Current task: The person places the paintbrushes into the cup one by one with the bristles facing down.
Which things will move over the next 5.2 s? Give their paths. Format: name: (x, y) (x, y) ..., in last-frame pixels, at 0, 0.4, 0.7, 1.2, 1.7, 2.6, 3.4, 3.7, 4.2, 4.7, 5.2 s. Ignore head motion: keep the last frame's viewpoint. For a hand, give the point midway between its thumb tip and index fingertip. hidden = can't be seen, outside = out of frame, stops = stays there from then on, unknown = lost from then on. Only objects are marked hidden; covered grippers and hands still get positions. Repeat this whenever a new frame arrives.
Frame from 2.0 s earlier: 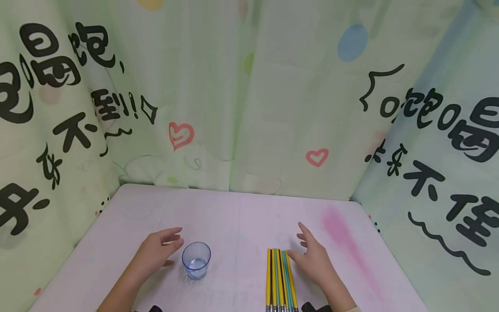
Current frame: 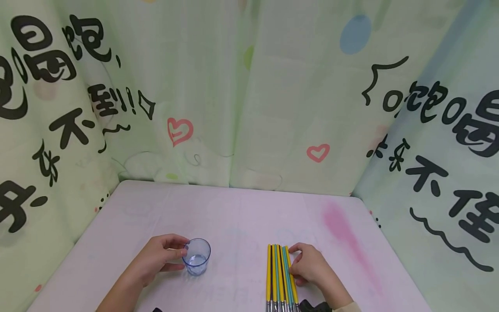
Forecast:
yellow paintbrush: (293, 281) (293, 281) (294, 281) (295, 278) (284, 257) (259, 235) (230, 222) (220, 216) (207, 215) (198, 229) (192, 234)
right hand: (294, 259) (294, 259) (294, 258) (294, 248) (290, 230) (268, 206) (241, 195) (231, 191) (217, 191) (204, 203) (197, 210)

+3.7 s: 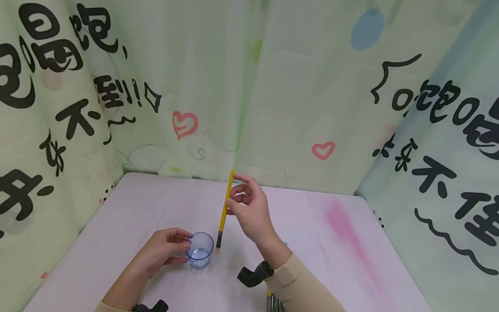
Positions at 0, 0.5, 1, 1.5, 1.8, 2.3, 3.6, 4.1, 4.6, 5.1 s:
yellow paintbrush: (225, 211) (211, 210) (202, 223) (196, 228) (194, 229) stops
right hand: (236, 186) (221, 186) (208, 198) (201, 205) (198, 206) (198, 208) (239, 215) (259, 219) (275, 225) (289, 230)

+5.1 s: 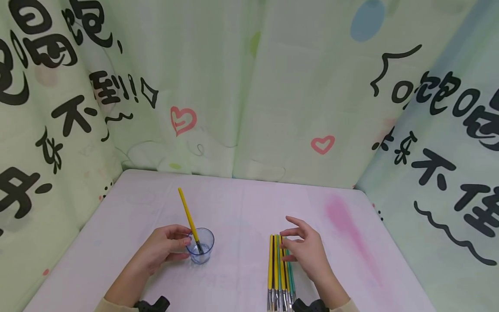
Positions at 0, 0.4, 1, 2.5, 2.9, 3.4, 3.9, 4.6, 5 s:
thin teal paintbrush: (292, 275) (292, 275) (292, 275) (294, 271) (296, 270) (295, 266) (287, 249) (265, 226) (250, 216)
right hand: (289, 225) (295, 234) (296, 245) (297, 247) (299, 247) (295, 242) (291, 225) (274, 203) (261, 193)

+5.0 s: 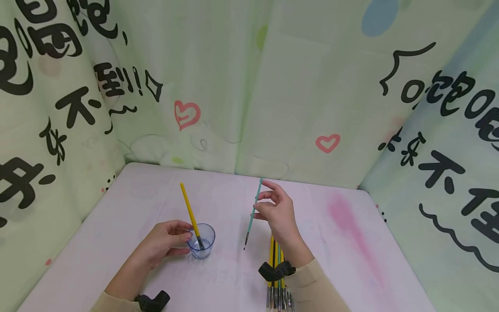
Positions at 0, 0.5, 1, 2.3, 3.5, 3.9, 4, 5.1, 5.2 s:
thin teal paintbrush: (253, 214) (233, 207) (218, 203) (198, 219) stops
right hand: (264, 191) (244, 185) (229, 183) (206, 203) (233, 213) (243, 221) (246, 222) (285, 234) (287, 235)

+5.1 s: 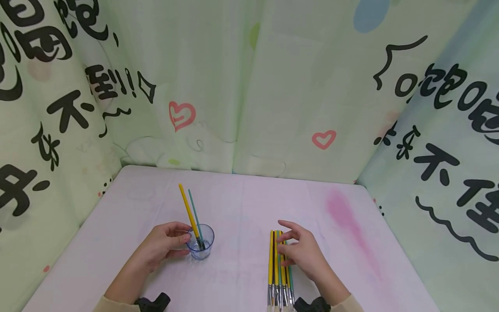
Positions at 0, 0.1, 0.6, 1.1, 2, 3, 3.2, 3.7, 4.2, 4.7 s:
teal paintbrush: (290, 274) (290, 274) (290, 274) (290, 274) (292, 271) (294, 269) (293, 264) (283, 253) (270, 238) (254, 223)
right hand: (283, 231) (286, 232) (295, 240) (293, 245) (295, 244) (295, 241) (293, 237) (286, 226) (278, 211) (265, 197)

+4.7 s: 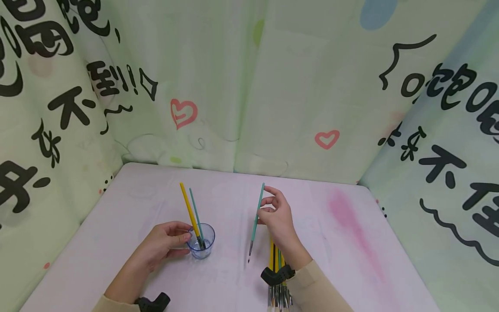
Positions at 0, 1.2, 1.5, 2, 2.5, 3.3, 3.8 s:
teal paintbrush: (256, 223) (226, 199) (216, 201) (208, 212) (204, 217) (199, 216) (199, 216)
right hand: (267, 197) (240, 179) (229, 180) (217, 188) (211, 196) (214, 203) (225, 205)

